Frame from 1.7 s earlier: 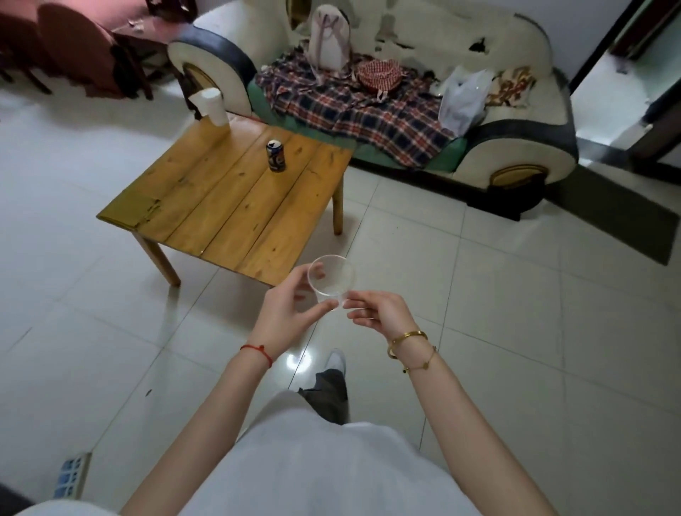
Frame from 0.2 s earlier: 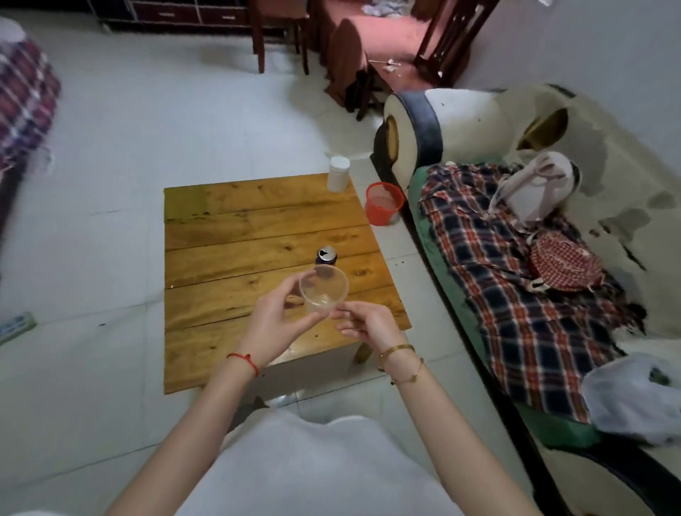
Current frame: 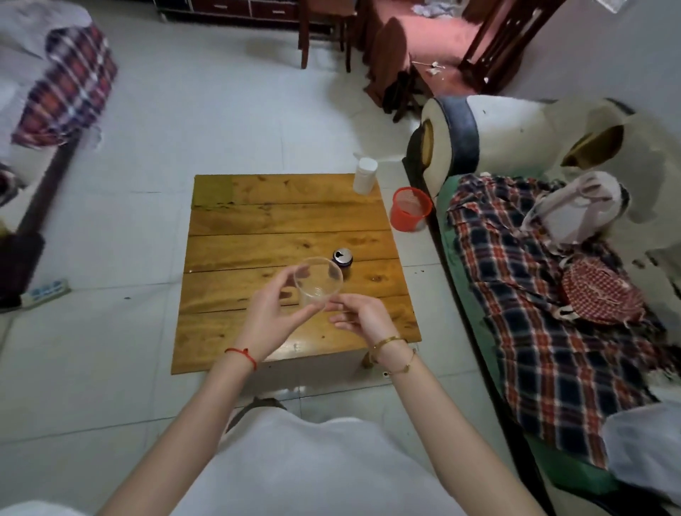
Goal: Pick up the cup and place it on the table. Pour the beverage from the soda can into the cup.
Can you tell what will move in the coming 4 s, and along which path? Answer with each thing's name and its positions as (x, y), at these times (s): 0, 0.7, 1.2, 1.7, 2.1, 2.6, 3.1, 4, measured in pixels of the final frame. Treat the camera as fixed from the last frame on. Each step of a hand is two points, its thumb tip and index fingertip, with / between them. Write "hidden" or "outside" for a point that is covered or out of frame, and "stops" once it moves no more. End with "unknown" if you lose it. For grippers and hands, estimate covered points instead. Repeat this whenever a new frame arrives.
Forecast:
clear plastic cup: (317, 281) (276, 246) (281, 244) (285, 253) (284, 243) (292, 220) stops
blue Pepsi can: (342, 262) (342, 262) (342, 262) (342, 263) (343, 251) (350, 205) (347, 185) (334, 178)
left hand: (324, 304)/(311, 266) (285, 266)/(270, 230) (291, 256)/(274, 233) (295, 263)/(277, 244) (294, 253)/(276, 234) (301, 235)/(283, 211) (305, 236)/(287, 206) (301, 240)/(282, 208)
right hand: (340, 299)/(327, 301) (334, 263)/(327, 263) (347, 268)/(356, 266) (332, 271)/(351, 261) (331, 259)/(346, 248) (339, 216)/(353, 192) (341, 208)/(347, 169) (336, 200)/(330, 152)

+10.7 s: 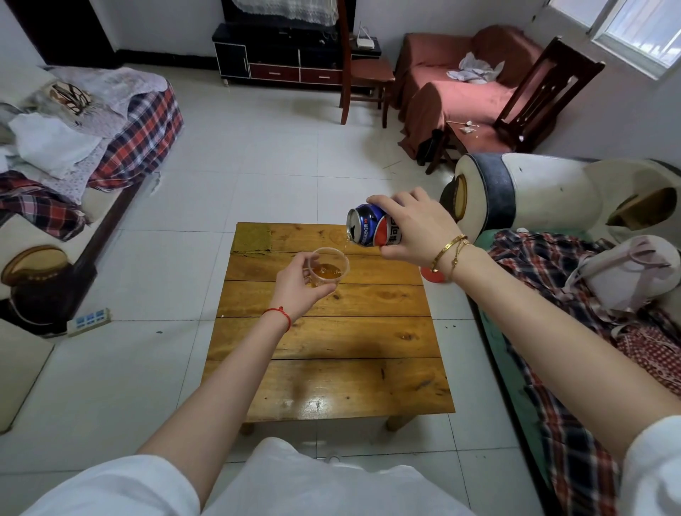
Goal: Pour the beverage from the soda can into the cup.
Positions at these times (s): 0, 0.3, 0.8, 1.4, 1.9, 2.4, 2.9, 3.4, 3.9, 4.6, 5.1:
clear plastic cup: (327, 267) (327, 268) (330, 267) (334, 267) (335, 267) (337, 267) (339, 268) (341, 267) (342, 267) (340, 269) (327, 265)
blue Pepsi can: (375, 226) (373, 226) (374, 226) (376, 227) (377, 226) (379, 227) (380, 229) (381, 229) (382, 228) (376, 235) (372, 239)
left hand: (337, 287)/(318, 256) (337, 288)/(319, 258) (339, 287)/(321, 257) (344, 286)/(325, 256) (346, 286)/(326, 255) (348, 287)/(329, 257) (350, 289)/(330, 258) (351, 288)/(332, 258) (352, 288)/(332, 256) (351, 288)/(331, 258) (341, 281)/(320, 257)
right hand: (378, 244)/(371, 196) (376, 244)/(368, 196) (376, 244)/(369, 196) (380, 245)/(372, 198) (383, 245)/(374, 197) (384, 246)/(375, 198) (386, 248)/(376, 200) (388, 249)/(377, 200) (387, 247)/(378, 200) (377, 257)/(374, 214) (361, 254)/(372, 223)

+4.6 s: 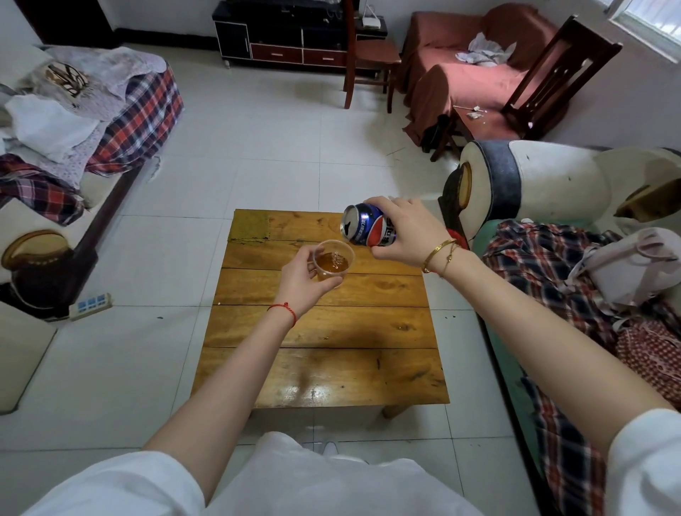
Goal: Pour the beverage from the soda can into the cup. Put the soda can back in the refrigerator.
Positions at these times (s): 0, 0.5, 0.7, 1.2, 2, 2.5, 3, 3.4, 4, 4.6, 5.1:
clear plastic cup: (332, 260) (320, 255) (313, 254) (294, 280) (293, 321) stops
blue Pepsi can: (369, 225) (366, 229) (362, 235) (362, 269) (365, 315) (365, 312) (371, 302) (375, 313) (351, 323) (308, 430) outside
left hand: (343, 279)/(323, 248) (333, 272)/(313, 246) (326, 268)/(307, 245) (305, 289)/(288, 271) (304, 329)/(286, 315) (297, 336)/(279, 316) (341, 316)/(350, 323) (346, 320)/(358, 327) (312, 335)/(332, 348) (260, 470)/(295, 453) outside
right hand: (370, 247)/(368, 203) (354, 244)/(366, 212) (348, 247)/(363, 221) (349, 281)/(366, 261) (353, 323)/(370, 310) (352, 319)/(370, 306) (357, 313)/(377, 296) (361, 326)/(382, 304) (352, 341)/(364, 311) (323, 455)/(314, 397) outside

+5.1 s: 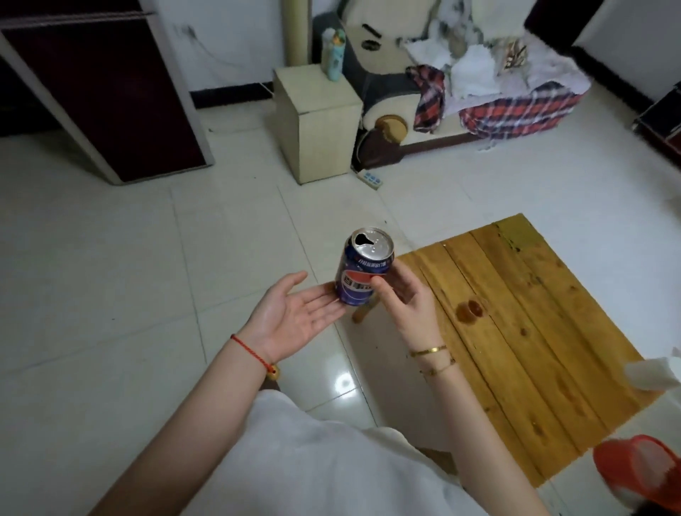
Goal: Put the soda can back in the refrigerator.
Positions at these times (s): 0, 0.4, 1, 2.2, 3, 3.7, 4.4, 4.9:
blue Pepsi can: (364, 266) (215, 213) (11, 135) outside outside outside outside outside
maroon upper refrigerator door: (72, 9) (72, 9) (72, 9) (72, 9) (72, 9) (72, 9) outside outside
left hand: (312, 275)/(339, 291) (172, 236)/(206, 244) outside/(28, 180) outside outside outside outside outside
right hand: (372, 282)/(377, 254) (221, 221)/(230, 203) (14, 137)/(24, 125) outside outside outside outside outside

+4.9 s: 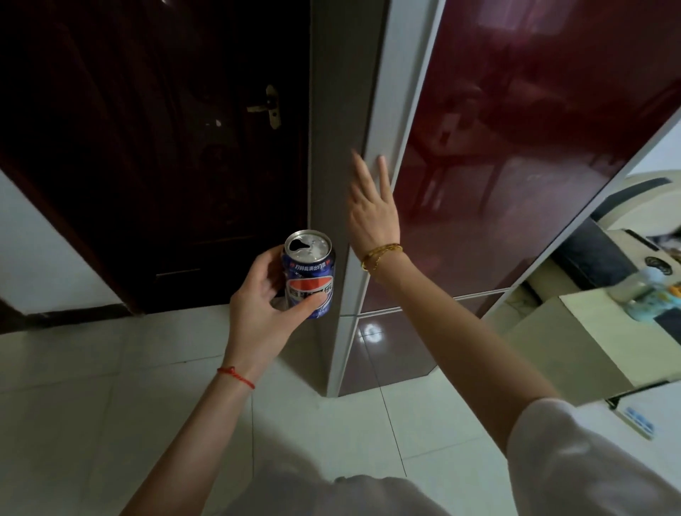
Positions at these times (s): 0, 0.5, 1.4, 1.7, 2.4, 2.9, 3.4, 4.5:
blue Pepsi can: (309, 273) (332, 298) (576, 427) outside outside outside outside outside
maroon upper refrigerator door: (505, 149) (533, 183) (670, 285) outside outside outside outside outside
left hand: (325, 301)/(291, 248) (346, 327)/(320, 266) (561, 459)/(551, 359) (669, 504)/(647, 395) outside outside outside outside
right hand: (358, 200)/(350, 172) (395, 257)/(396, 247) (655, 437)/outside outside outside outside outside outside

